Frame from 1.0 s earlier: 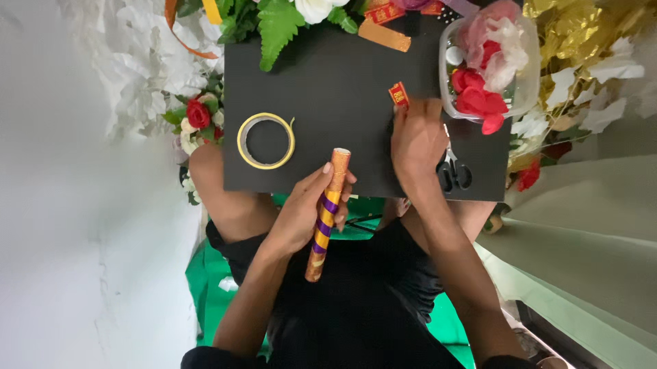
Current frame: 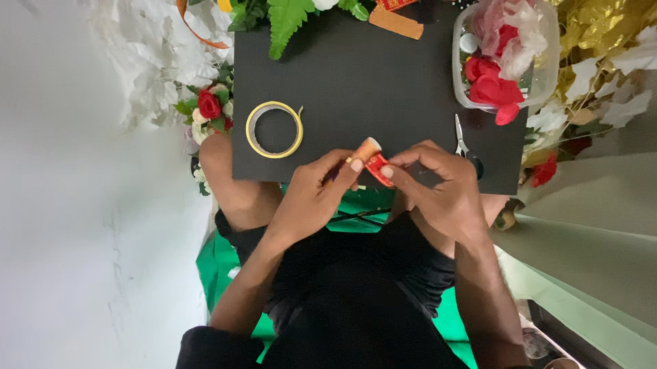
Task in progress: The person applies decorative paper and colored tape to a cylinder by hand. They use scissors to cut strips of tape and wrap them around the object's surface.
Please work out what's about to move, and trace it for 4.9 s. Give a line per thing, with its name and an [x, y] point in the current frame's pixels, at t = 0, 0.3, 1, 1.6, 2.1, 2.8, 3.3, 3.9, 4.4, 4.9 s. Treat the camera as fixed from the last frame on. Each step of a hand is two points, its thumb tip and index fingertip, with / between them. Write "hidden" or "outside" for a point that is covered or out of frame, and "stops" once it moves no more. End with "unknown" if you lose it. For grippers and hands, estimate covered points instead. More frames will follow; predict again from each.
orange cylinder with purple and yellow stripes: [331, 176] [333, 184] [335, 193] [334, 196] [321, 208] [266, 236] [268, 242] [288, 238] stops
red paper strip with gold print: [381, 169] [380, 171] [382, 175] [381, 175] [368, 187] [316, 214] [322, 215] [351, 226] stops
small pale yellow tape piece: hidden hidden hidden hidden hidden [358, 187] [356, 190] [352, 217] [351, 211] [351, 209]
left hand: [356, 160]/[367, 159] [363, 163]/[377, 153] [369, 173]/[377, 170] [370, 174]/[375, 177] [359, 187]/[361, 196] [304, 213]/[308, 222] [312, 219]/[313, 221] [340, 224]/[331, 232] stops
right hand: [384, 170]/[388, 163] [383, 163]/[384, 165] [379, 172]/[382, 172] [383, 168]/[391, 169] [364, 186]/[361, 169] [358, 193]/[360, 191] [360, 190]/[359, 198] [354, 227]/[355, 223] [355, 220]/[352, 213] [358, 218]/[348, 194]

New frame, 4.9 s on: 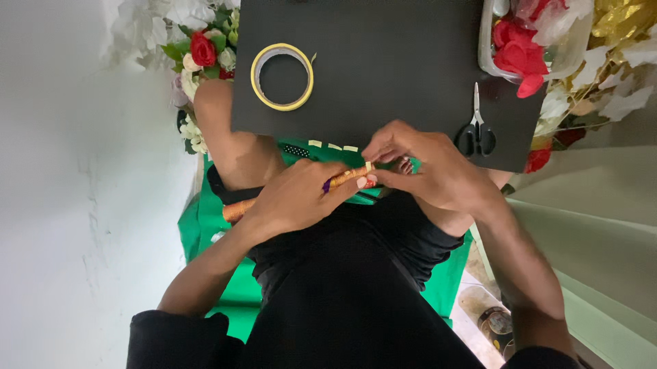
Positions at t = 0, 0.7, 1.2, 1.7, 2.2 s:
orange cylinder with purple and yellow stripes: [302, 191] [311, 182] [326, 190] [333, 189] [332, 193]
red paper strip with gold print: [370, 180] [368, 164] [364, 152] stops
small pale yellow tape piece: [369, 166] [366, 152] hidden hidden hidden
left hand: [358, 178]/[347, 189] [351, 161]/[353, 169] [352, 143]/[354, 164] [349, 132]/[364, 175] [357, 138]/[360, 181]
right hand: [375, 177]/[367, 150] [371, 181]/[361, 135] [372, 156]/[370, 162] [371, 153]/[373, 159] [370, 157]/[373, 148]

